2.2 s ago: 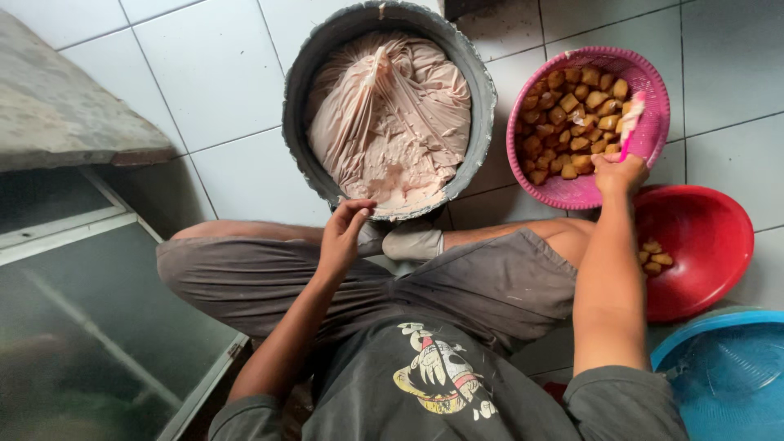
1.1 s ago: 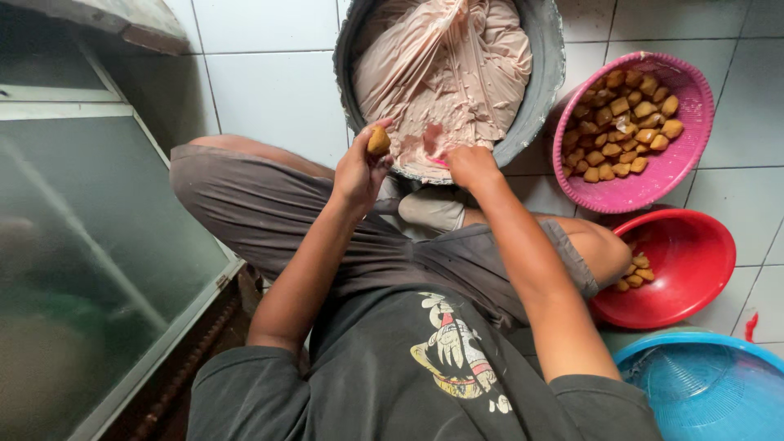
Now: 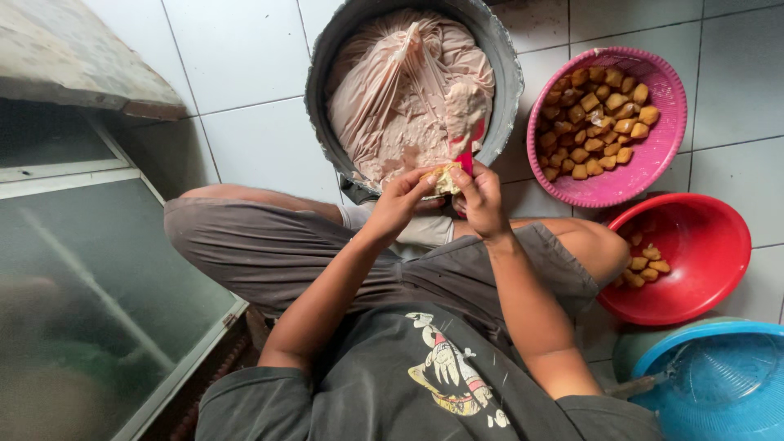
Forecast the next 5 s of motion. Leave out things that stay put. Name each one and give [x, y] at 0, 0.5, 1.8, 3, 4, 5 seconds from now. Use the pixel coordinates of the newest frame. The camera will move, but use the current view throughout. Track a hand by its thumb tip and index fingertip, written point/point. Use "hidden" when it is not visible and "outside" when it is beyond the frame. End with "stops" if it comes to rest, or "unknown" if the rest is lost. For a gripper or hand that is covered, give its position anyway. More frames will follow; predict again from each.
pink plastic spatula: [467, 145] [460, 161] [454, 164] [629, 147] [459, 131] [406, 147]
fried tofu puff: [442, 179] [424, 144] [411, 145] hidden hidden hidden
fried tofu puff: hidden hidden hidden hidden [435, 143] [371, 155]
left hand: [432, 180]/[444, 171] [419, 150]/[420, 146] [417, 150]/[419, 127] [402, 146]/[392, 109] [412, 151]/[421, 140] [372, 151]/[373, 145]
right hand: [456, 171]/[447, 176] [476, 180]/[449, 192] [479, 187]/[485, 181] [590, 142]/[581, 154] [439, 149]/[447, 139] [408, 162]/[402, 163]

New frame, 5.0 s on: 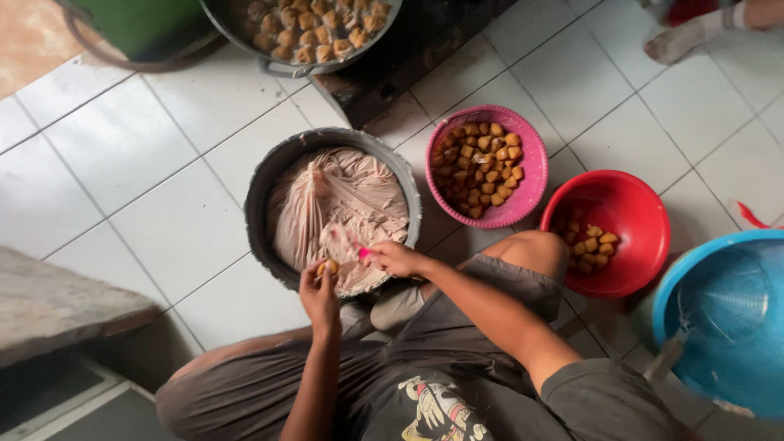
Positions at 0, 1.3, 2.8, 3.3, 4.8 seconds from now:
pink plastic spatula: [353, 247] [386, 230] [408, 213] [477, 193] [406, 238]
fried tofu puff: [327, 268] [348, 224] [351, 218] hidden hidden
left hand: [326, 264]/[325, 260] [352, 223]/[355, 220] [356, 227]/[355, 216] [324, 134]/[316, 113] [390, 268]/[394, 262]
right hand: [359, 258]/[356, 262] [406, 237]/[390, 255] [429, 232]/[421, 237] [478, 221]/[466, 226] [400, 280]/[395, 274]

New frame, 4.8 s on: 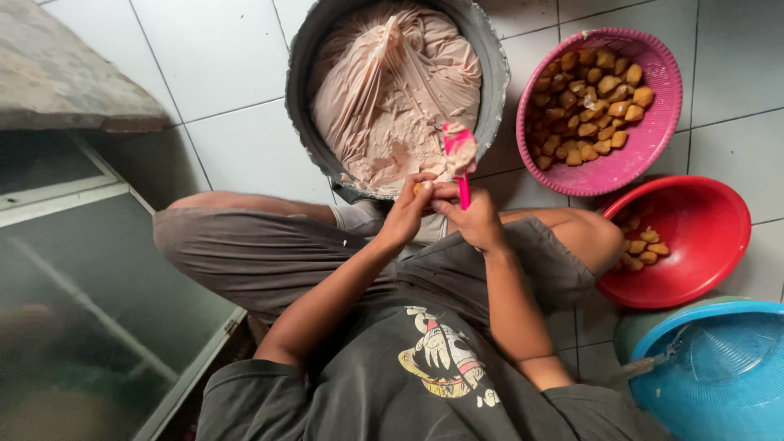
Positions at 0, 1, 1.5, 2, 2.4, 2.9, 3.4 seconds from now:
pink plastic spatula: [461, 162] [419, 157] [459, 136] [441, 142] [453, 135] [459, 144] [436, 165]
fried tofu puff: [420, 189] [366, 141] [422, 176] [416, 177] [424, 183] [410, 166] [409, 145]
left hand: [427, 183]/[432, 178] [350, 139]/[369, 134] [409, 166]/[428, 166] [417, 183]/[418, 166] [403, 179]/[416, 173] [399, 161]/[401, 163] [404, 156]/[398, 162]
right hand: [434, 204]/[430, 195] [433, 184]/[429, 171] [426, 185]/[434, 171] [420, 193]/[423, 183] [436, 181]/[436, 176] [445, 183]/[435, 184] [453, 191]/[427, 189]

